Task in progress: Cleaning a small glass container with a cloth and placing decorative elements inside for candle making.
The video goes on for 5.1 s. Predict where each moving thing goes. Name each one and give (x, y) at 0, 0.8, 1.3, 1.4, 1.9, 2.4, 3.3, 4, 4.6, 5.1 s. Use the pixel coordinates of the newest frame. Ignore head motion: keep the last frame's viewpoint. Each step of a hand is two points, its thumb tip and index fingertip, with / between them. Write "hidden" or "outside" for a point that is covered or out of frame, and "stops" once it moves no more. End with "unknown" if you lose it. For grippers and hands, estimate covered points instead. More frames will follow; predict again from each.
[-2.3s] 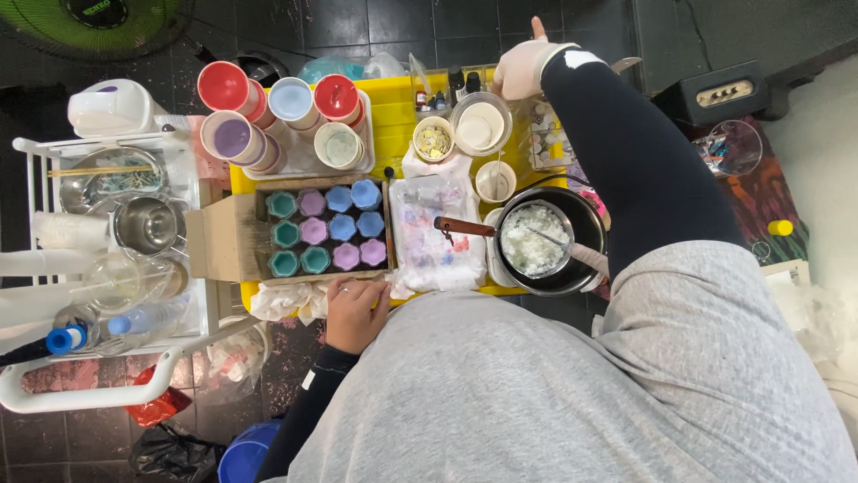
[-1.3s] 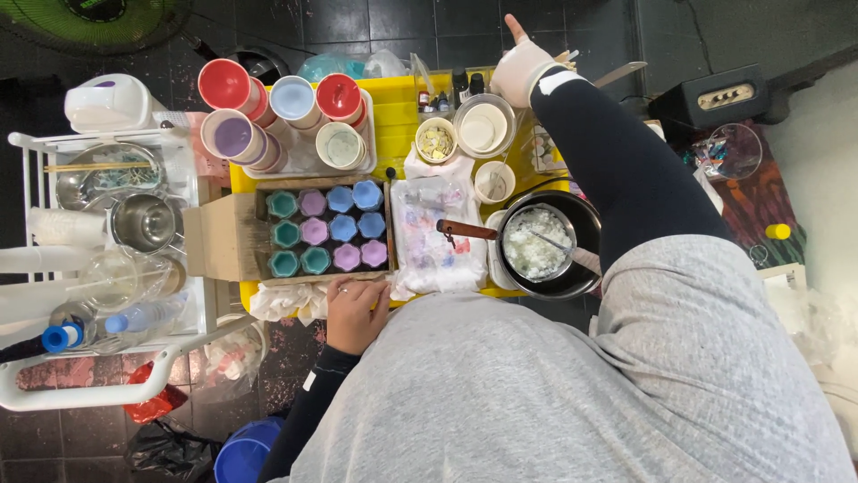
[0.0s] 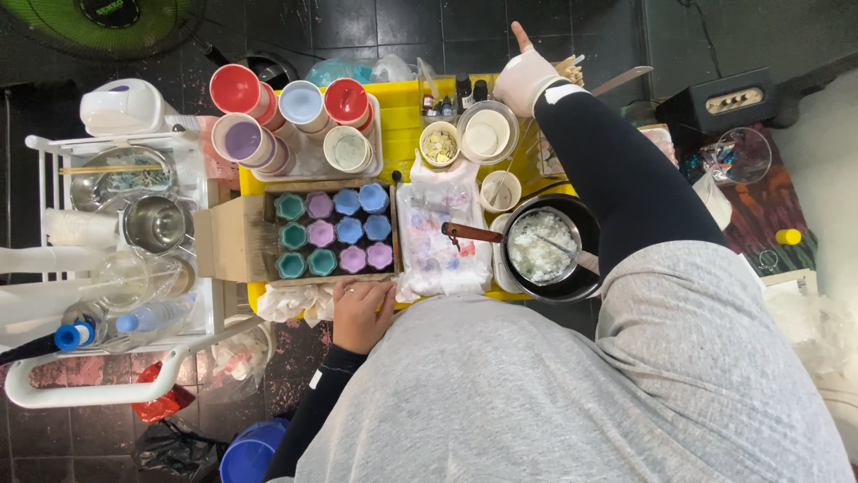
bunch of small wicks with metal tabs: hidden hidden hidden hidden (517, 84) (452, 226) (420, 293) (402, 304) (377, 324) (360, 339)
left hand: (393, 291)/(391, 286) (393, 290)/(393, 285) (394, 288)/(393, 286) (391, 286)/(389, 284) (376, 249)/(377, 246) (419, 181)/(464, 170) (421, 253)/(441, 255) (404, 269)/(424, 277) (381, 283)/(380, 309) (354, 301)/(371, 306)
right hand: (510, 100)/(514, 106) (515, 97)/(515, 102) (520, 92)/(511, 85) (523, 92)/(513, 82) (525, 91)/(523, 75) (469, 224)/(468, 210) (434, 298)/(430, 294) (419, 332)/(413, 320) (462, 216)/(468, 208) (474, 176)/(470, 154)

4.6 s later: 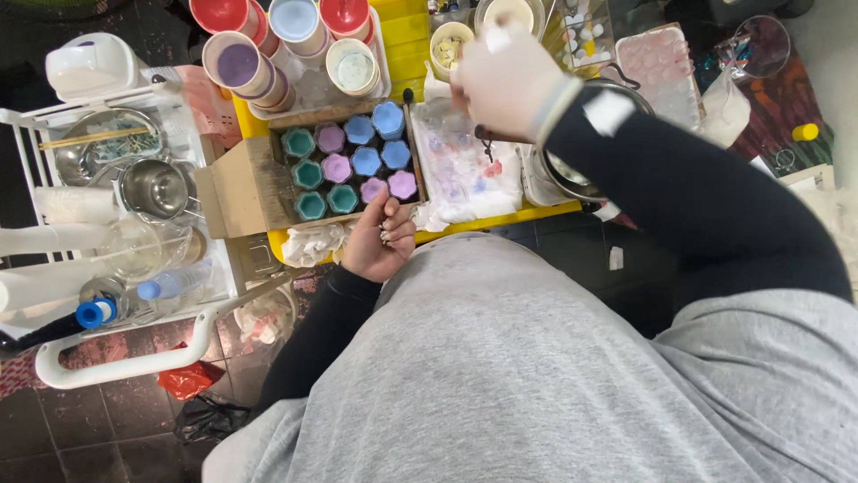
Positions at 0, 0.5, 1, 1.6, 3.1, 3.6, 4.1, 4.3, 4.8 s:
paper cup of yellowish pieces: (450, 48) (450, 48) (450, 48) (439, 38) (438, 45) (440, 40) (402, 172) (413, 200) (411, 224)
bunch of small wicks with metal tabs: (385, 232) (369, 248) (373, 235) hidden hidden hidden hidden hidden hidden
left hand: (384, 190)/(386, 216) (358, 210)/(376, 213) (365, 202)/(371, 221) (446, 178)/(445, 202) (489, 187)/(478, 180) (476, 190)/(460, 190) (395, 167)/(381, 132) (447, 238)/(397, 169) (434, 233)/(399, 193)
right hand: (463, 101)/(469, 91) (471, 75)/(464, 50) (457, 61)/(462, 48) (450, 55)/(455, 50) (456, 76)/(456, 67) (459, 74)/(459, 64) (444, 192)/(431, 175) (453, 218)/(437, 209) (427, 243)/(410, 220)

